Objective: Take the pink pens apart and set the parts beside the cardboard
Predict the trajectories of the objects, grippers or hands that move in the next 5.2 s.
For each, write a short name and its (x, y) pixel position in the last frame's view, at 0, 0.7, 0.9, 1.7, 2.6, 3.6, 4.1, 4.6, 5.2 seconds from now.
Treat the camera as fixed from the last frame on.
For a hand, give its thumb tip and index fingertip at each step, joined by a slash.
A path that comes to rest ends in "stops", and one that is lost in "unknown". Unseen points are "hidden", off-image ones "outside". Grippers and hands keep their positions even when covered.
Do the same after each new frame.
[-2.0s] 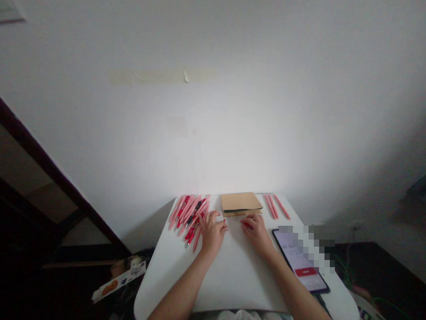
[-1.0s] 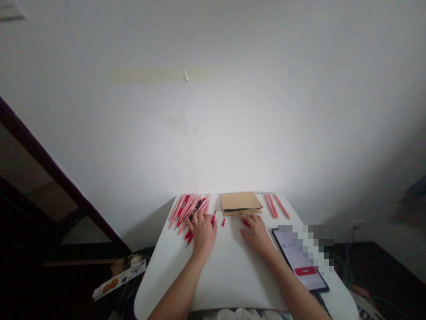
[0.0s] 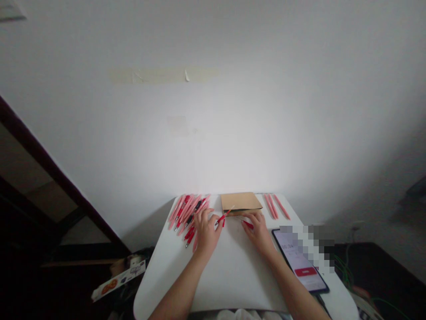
short pen section with metal tip: (219, 222) (222, 223) (222, 222) (216, 218) (212, 217) (216, 222) (219, 223) (220, 222) (216, 221)
red ink refill: (227, 214) (232, 223) (233, 222) (238, 220) stops
small metal spring: hidden hidden hidden hidden hidden (224, 221) (227, 224) (228, 221) (235, 228)
left hand: (220, 220)/(220, 220) (224, 222)/(225, 222) (221, 222)/(224, 221) (215, 218)/(217, 217) (210, 218)/(211, 216) (214, 224)/(216, 222) (216, 223)/(219, 221) (217, 223)/(220, 222) (216, 220)/(214, 222)

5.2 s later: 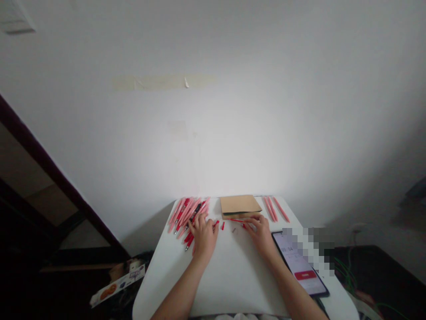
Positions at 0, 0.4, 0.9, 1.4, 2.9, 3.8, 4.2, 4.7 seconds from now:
red ink refill: (240, 221) (240, 221) (232, 227) (232, 227) (229, 229) stops
left hand: (216, 223)/(214, 225) (218, 225)/(216, 226) (227, 231)/(227, 227) (224, 229)/(226, 229) (224, 234)/(224, 235) (222, 228)/(220, 219) stops

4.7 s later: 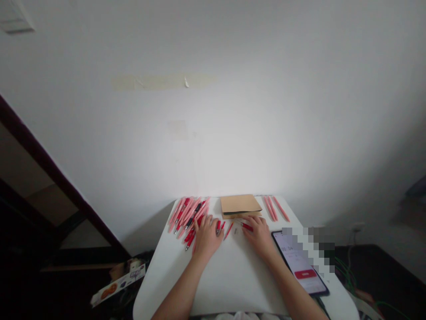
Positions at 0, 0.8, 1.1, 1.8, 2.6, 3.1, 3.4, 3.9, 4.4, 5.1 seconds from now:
short pen section with metal tip: (218, 228) (218, 228) (218, 228) (220, 230) (221, 229) (221, 229) (221, 230) (222, 230) (225, 231) (227, 233)
small red pen plunger: (223, 225) (223, 225) (223, 225) (223, 226) (225, 225) (226, 225) (226, 225) (228, 227) (232, 229) (232, 231)
left hand: (221, 229)/(220, 222) (221, 229)/(220, 222) (221, 228)/(220, 221) (221, 227)/(223, 226) (221, 227)/(224, 228) (222, 227)/(224, 227) (223, 227)/(225, 227) (225, 227)/(227, 227) (228, 230)/(230, 229) (231, 233)/(232, 231)
right hand: (245, 227)/(242, 219) (238, 231)/(239, 229) (241, 229)/(240, 230) (244, 225)/(243, 225) (244, 228)/(243, 229) (245, 226)/(239, 220) (247, 224)/(240, 220) (242, 224)/(242, 224) (241, 225)/(242, 226) (238, 228)/(239, 229)

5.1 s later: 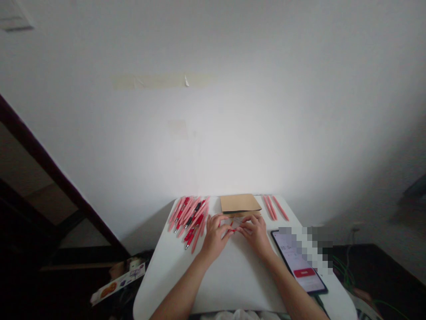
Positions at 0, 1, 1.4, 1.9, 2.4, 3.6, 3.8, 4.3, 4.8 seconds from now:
small red pen plunger: (232, 230) (231, 231) (231, 230) (229, 228) (224, 225) stops
left hand: (231, 232)/(232, 231) (232, 232)/(232, 230) (232, 233)/(231, 230) (230, 229)/(229, 228) (225, 226)/(224, 225) stops
right hand: (238, 227)/(239, 229) (237, 228)/(238, 230) (238, 227)/(238, 230) (245, 222)/(241, 220) (247, 223)/(244, 223) (247, 223)/(245, 222) (247, 223)/(245, 222) (249, 221)/(246, 220) (246, 222)/(242, 221)

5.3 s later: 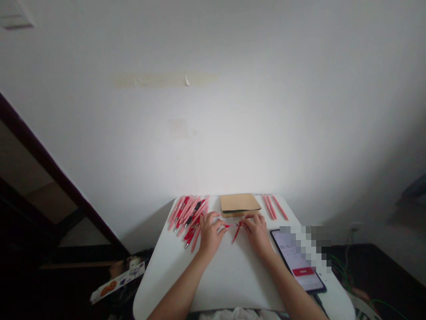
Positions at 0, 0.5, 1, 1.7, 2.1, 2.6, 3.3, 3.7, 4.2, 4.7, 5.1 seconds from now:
clear pen barrel with red grip: (244, 225) (242, 226) (241, 226) (247, 219) (249, 218) (252, 221) stops
small metal spring: (234, 230) (234, 230) (234, 230) (234, 230) (234, 230) (234, 230) (234, 230) (234, 230) (262, 248) (259, 248) (254, 243)
right hand: (243, 223)/(239, 223) (241, 226)/(236, 225) (239, 228)/(235, 224) (247, 220)/(245, 219) (251, 218)/(247, 215) (253, 221)/(249, 219) (255, 218)/(251, 212) (262, 225)/(252, 213) (266, 245)/(260, 243) (265, 247)/(259, 246) (257, 242)/(254, 242)

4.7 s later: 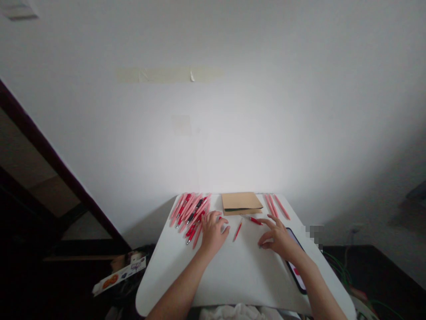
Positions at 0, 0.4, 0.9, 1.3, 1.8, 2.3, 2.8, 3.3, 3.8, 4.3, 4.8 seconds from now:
red ink refill: (238, 232) (238, 232) (238, 232) (238, 232) (238, 232) (238, 232) (238, 230) (242, 219) (242, 220) (241, 222) (239, 223)
right hand: (266, 245)/(260, 245) (259, 240)/(256, 240) (241, 227)/(239, 227) (239, 228)/(238, 229) (238, 229)/(238, 229) (245, 227)/(238, 225) (244, 226)/(241, 227) (249, 219)/(245, 219) (248, 219)/(244, 220) (247, 220)/(243, 220) (245, 221)/(242, 223)

